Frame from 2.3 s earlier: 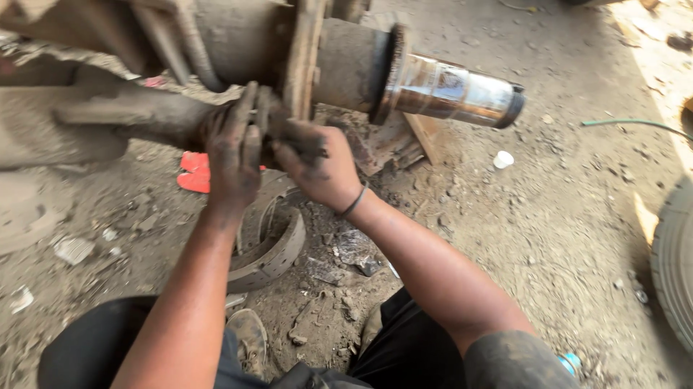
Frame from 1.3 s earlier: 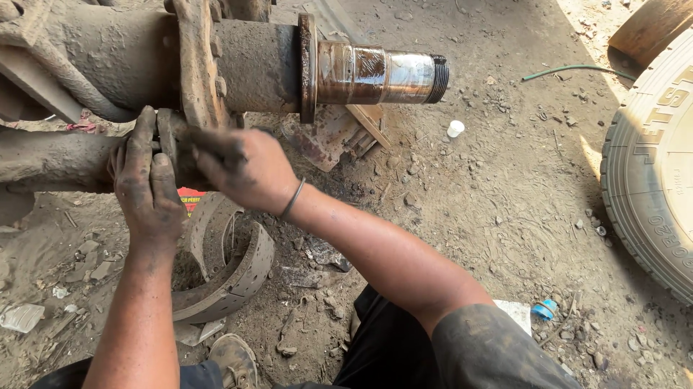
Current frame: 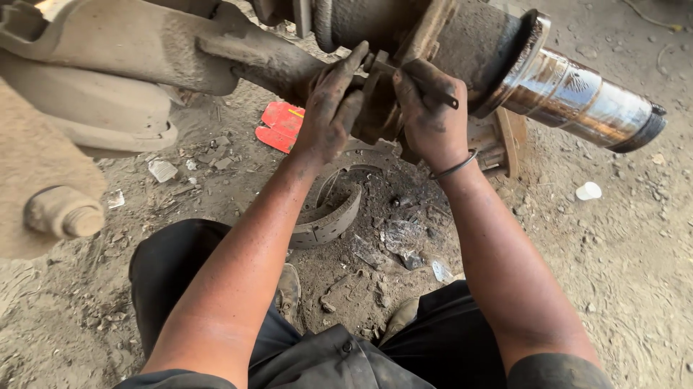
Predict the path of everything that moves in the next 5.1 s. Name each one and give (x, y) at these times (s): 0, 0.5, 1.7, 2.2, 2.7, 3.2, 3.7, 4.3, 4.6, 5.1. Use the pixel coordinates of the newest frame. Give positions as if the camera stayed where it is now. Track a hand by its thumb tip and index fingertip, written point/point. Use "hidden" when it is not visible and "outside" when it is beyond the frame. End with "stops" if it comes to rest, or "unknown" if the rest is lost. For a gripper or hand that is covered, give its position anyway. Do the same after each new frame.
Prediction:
flat dark metal scraper blade: (415, 83) (424, 84) (428, 80) (402, 99) (371, 163) (359, 164) (360, 159) (360, 158) (362, 156) (359, 151)
left hand: (361, 93)/(364, 40) (378, 111)/(367, 44) (387, 121)/(361, 49) (380, 161)/(342, 97) (360, 136)/(366, 141) (363, 144)/(364, 145) (362, 140)/(362, 142) (362, 135)/(362, 133) (362, 131)/(361, 133) (360, 131)/(359, 139)
right hand: (397, 75)/(391, 79) (401, 76)/(392, 79) (399, 86)/(392, 81) (384, 103)/(382, 106) (366, 151)/(369, 146) (356, 182)/(348, 179) (354, 173)/(350, 174) (357, 167)/(352, 164) (354, 167)/(349, 165) (347, 169)/(340, 168)

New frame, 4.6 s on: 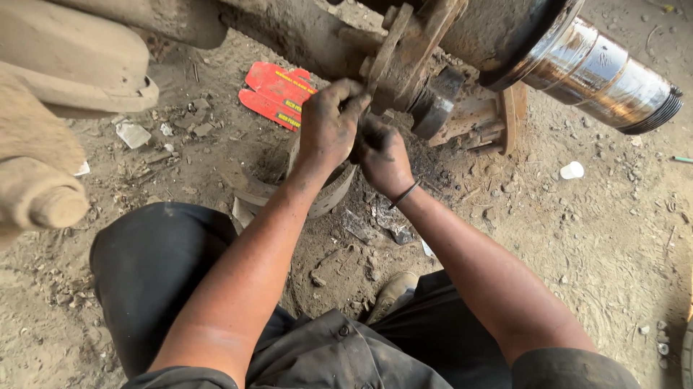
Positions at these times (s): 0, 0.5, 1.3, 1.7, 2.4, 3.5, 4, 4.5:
flat dark metal scraper blade: (361, 128) (360, 121) (357, 101) (350, 110) (352, 109) (342, 104) (344, 104) (355, 115)
left hand: (363, 99)/(362, 101) (362, 99)/(361, 108) (355, 99)/(353, 104) (354, 95)/(352, 96) (351, 104)/(353, 107) (327, 87)/(333, 104) (331, 83)/(334, 93) (343, 92)/(347, 104)
right hand: (352, 139)/(346, 136) (346, 141)/(337, 139) (336, 149)/(332, 146) (335, 142)/(329, 143) (341, 146)/(336, 146) (354, 118)/(354, 122) (355, 121)/(350, 121) (358, 128)/(351, 131)

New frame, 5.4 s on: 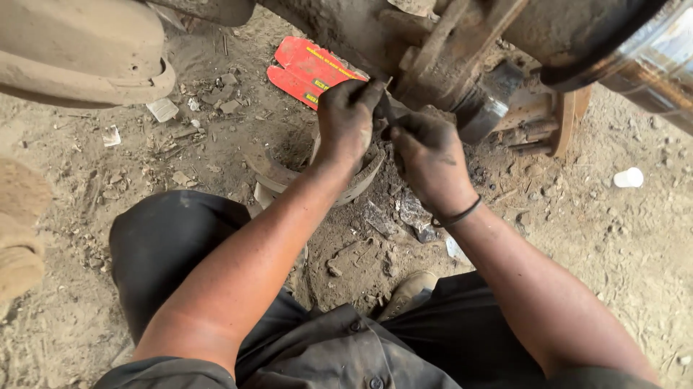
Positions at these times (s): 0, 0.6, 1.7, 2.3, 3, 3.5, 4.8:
flat dark metal scraper blade: (392, 108) (351, 79) (335, 76) (308, 54) (321, 59) (280, 33) (326, 44)
left hand: (374, 76)/(376, 93) (335, 55)/(341, 69) (319, 49)/(326, 66) (296, 24)/(305, 44) (301, 26)/(308, 42) (276, 24)/(281, 24) (313, 54)/(320, 58)
right hand: (387, 120)/(381, 123) (366, 102)/(358, 99) (339, 90)/(332, 90) (320, 69)/(313, 75) (341, 92)/(343, 75) (424, 37)/(418, 11) (421, 49)/(406, 28)

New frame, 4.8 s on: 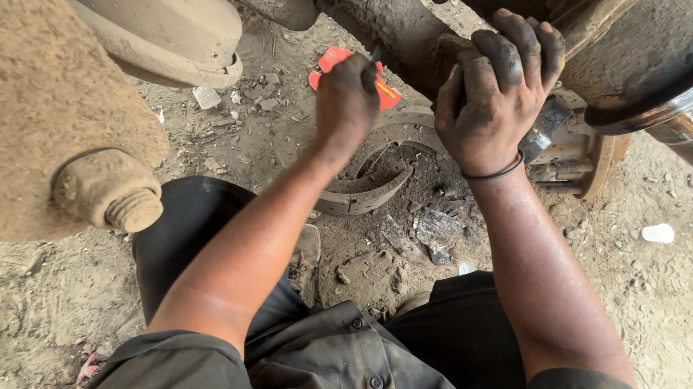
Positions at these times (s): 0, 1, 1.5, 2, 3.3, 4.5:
flat dark metal scraper blade: (375, 58) (348, 63) (391, 94) (391, 98) (397, 96) (349, 75)
left hand: (361, 66)/(367, 70) (336, 24)/(340, 33) (367, 65)/(376, 56) (378, 67)/(385, 60) (385, 75)/(392, 69) (363, 60)/(367, 66)

